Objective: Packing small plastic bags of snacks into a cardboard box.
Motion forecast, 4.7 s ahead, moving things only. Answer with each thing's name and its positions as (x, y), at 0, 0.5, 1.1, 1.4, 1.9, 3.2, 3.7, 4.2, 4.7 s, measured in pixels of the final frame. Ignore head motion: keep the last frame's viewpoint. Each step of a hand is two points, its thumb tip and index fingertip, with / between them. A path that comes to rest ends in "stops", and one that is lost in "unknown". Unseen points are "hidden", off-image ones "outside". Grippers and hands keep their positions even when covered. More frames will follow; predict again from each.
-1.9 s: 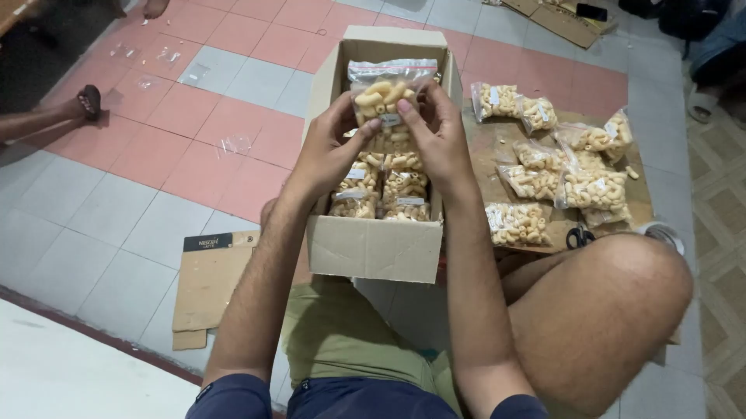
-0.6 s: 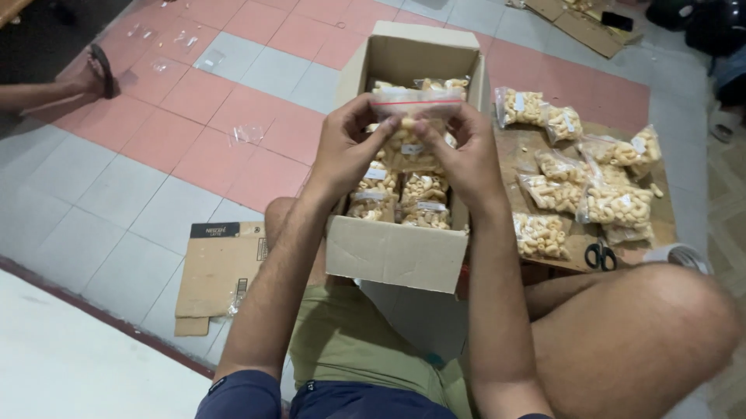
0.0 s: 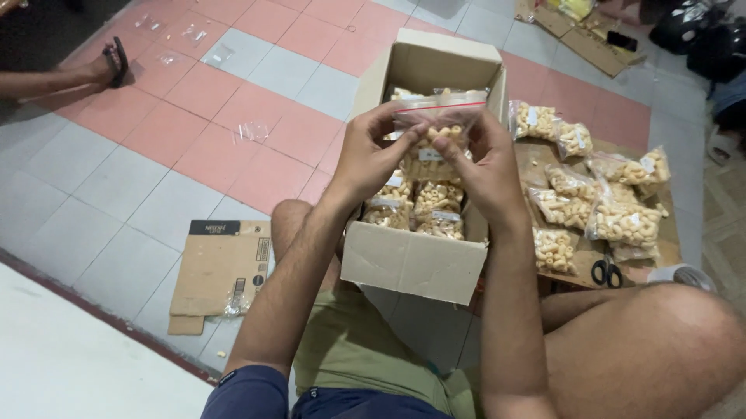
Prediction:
clear zip bag of snacks: (436, 136) (440, 135) (430, 130) (420, 138) (422, 144) (434, 186) (429, 193) (434, 190) (437, 190)
left hand: (430, 125)/(431, 116) (429, 124)/(427, 116) (411, 117)/(409, 118) (394, 105)/(398, 123) (386, 120)/(376, 82) (434, 186)/(425, 158) (415, 198)/(414, 173) (423, 206)/(414, 198) (424, 175)/(427, 171)
right hand: (425, 139)/(437, 116) (435, 131)/(447, 117) (412, 156)/(419, 115) (402, 182)/(415, 110) (407, 169)/(427, 119) (446, 211)/(440, 164) (444, 210)/(440, 185) (448, 191)/(445, 181) (438, 202)/(440, 167)

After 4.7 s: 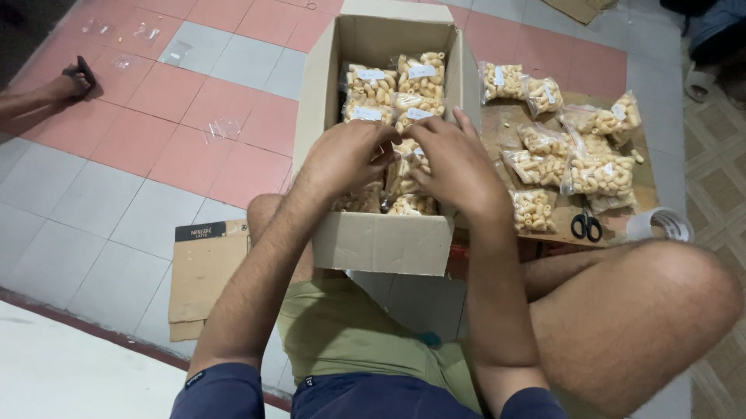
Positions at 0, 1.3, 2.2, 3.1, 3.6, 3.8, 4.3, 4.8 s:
clear zip bag of snacks: (404, 166) (419, 171) stops
clear zip bag of snacks: (530, 211) (517, 208) (533, 131) (508, 182) (506, 183) (506, 180) (510, 176) (512, 186)
left hand: (390, 153)/(393, 148) (409, 150)/(409, 139) (414, 152)/(412, 142) (411, 155)/(409, 146) (412, 153)/(410, 143) (411, 154)/(411, 142) (410, 152)/(411, 140) (408, 150)/(410, 136)
right hand: (409, 178)/(406, 142) (518, 218)/(528, 202) (536, 147)/(566, 136) (511, 196)/(526, 171) (519, 192)/(521, 178) (502, 207)/(509, 167) (494, 195)/(501, 171) (502, 200)/(509, 180)

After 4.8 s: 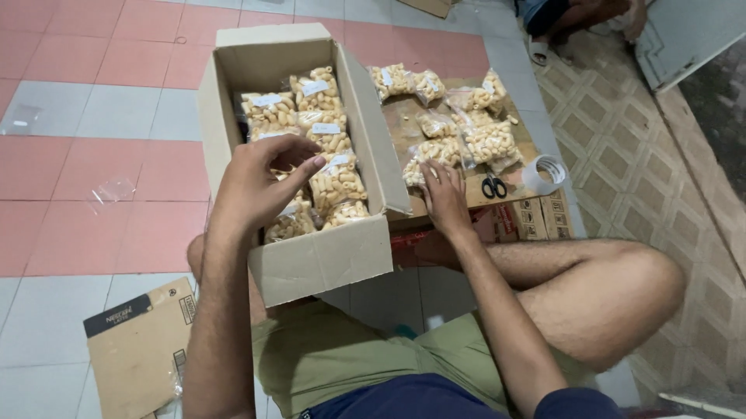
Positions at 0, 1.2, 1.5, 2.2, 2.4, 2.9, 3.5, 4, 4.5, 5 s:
clear zip bag of snacks: (424, 170) (402, 232) hidden hidden hidden hidden hidden hidden hidden hidden
clear zip bag of snacks: (442, 150) (442, 150) (442, 150) (442, 150) (442, 150) (442, 150) (432, 173) (302, 167) (314, 146) (335, 127)
left hand: (320, 163)/(319, 150) (324, 160)/(322, 146) (323, 161)/(323, 148) (325, 163)/(323, 152) (322, 165)/(320, 153) (324, 159)/(322, 149) (322, 161)/(321, 151) (318, 165)/(312, 126) (296, 144)/(301, 146) (304, 135)/(298, 118)
right hand: (420, 185)/(420, 166) (421, 241)/(415, 226) (391, 271)/(395, 268) (415, 245)/(413, 236) (413, 256)/(417, 243) (431, 246)/(428, 237) (442, 170)/(438, 152) (340, 132)/(333, 103) (291, 140)/(279, 123) (308, 109)/(298, 92)

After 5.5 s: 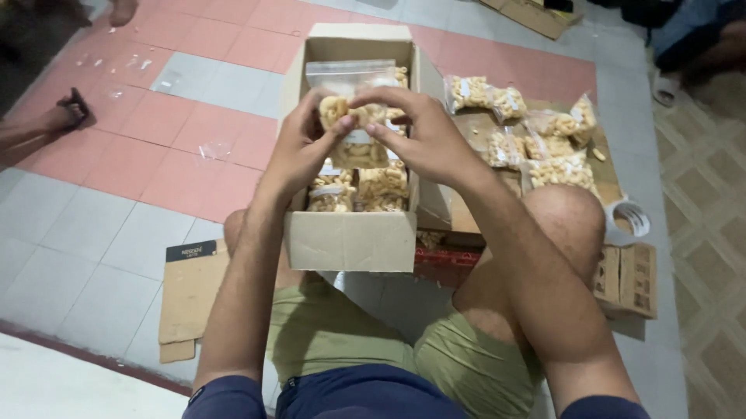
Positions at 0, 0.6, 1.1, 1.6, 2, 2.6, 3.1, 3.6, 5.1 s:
clear zip bag of snacks: (353, 120) (358, 128) (354, 118) (357, 120) (360, 102) (341, 108) (326, 155) (321, 170) (324, 177)
left hand: (360, 122)/(350, 102) (352, 111)/(348, 100) (338, 111)/(332, 101) (331, 108)/(339, 89) (355, 130)/(340, 75) (352, 123)/(326, 76) (303, 117)/(300, 73) (308, 121)/(304, 78) (310, 115)/(313, 86)
right hand: (371, 124)/(351, 100) (369, 126)/(359, 95) (364, 154)/(351, 94) (360, 141)/(360, 95) (368, 124)/(377, 78) (350, 152)/(330, 71) (334, 185)/(319, 110) (337, 199)/(322, 144) (332, 182)/(327, 165)

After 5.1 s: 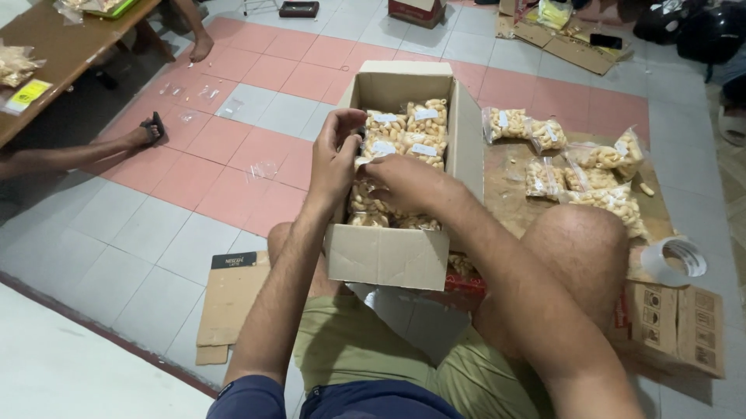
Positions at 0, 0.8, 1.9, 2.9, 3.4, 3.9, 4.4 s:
clear zip bag of snacks: (604, 201) (604, 201) (611, 205) (420, 161) (385, 160) (384, 156) (392, 153)
left hand: (358, 140)/(363, 114) (358, 137)/(366, 122) (354, 135)/(361, 121) (403, 161)/(402, 145) (383, 141)/(385, 137) (377, 139)/(371, 140) (381, 141)/(373, 145)
right hand: (372, 201)/(369, 185) (486, 149)/(482, 128) (567, 238)/(574, 237) (440, 123)/(448, 113) (409, 147)/(422, 100) (413, 136)/(423, 120) (418, 131)/(428, 112)

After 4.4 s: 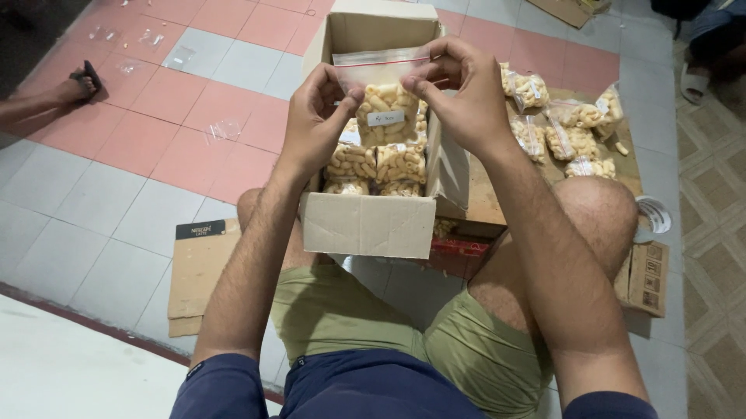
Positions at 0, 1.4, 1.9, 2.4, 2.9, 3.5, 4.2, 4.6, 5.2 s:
clear zip bag of snacks: (385, 102) (386, 99) (398, 103) (404, 108) (367, 81) (372, 97) (359, 158) (348, 178) (341, 172)
left hand: (361, 91)/(351, 96) (375, 119)/(346, 54) (390, 141)/(372, 58) (391, 139)/(389, 85) (373, 107)/(354, 63) (362, 100)/(358, 84) (341, 81)/(350, 46) (327, 78)/(341, 47) (334, 81)/(340, 48)
right hand: (403, 80)/(414, 56) (408, 139)/(397, 60) (415, 128)/(407, 81) (417, 127)/(411, 83) (382, 139)/(355, 76) (369, 137)/(364, 53) (345, 189)/(341, 127) (320, 153)/(316, 143) (321, 181)/(325, 144)

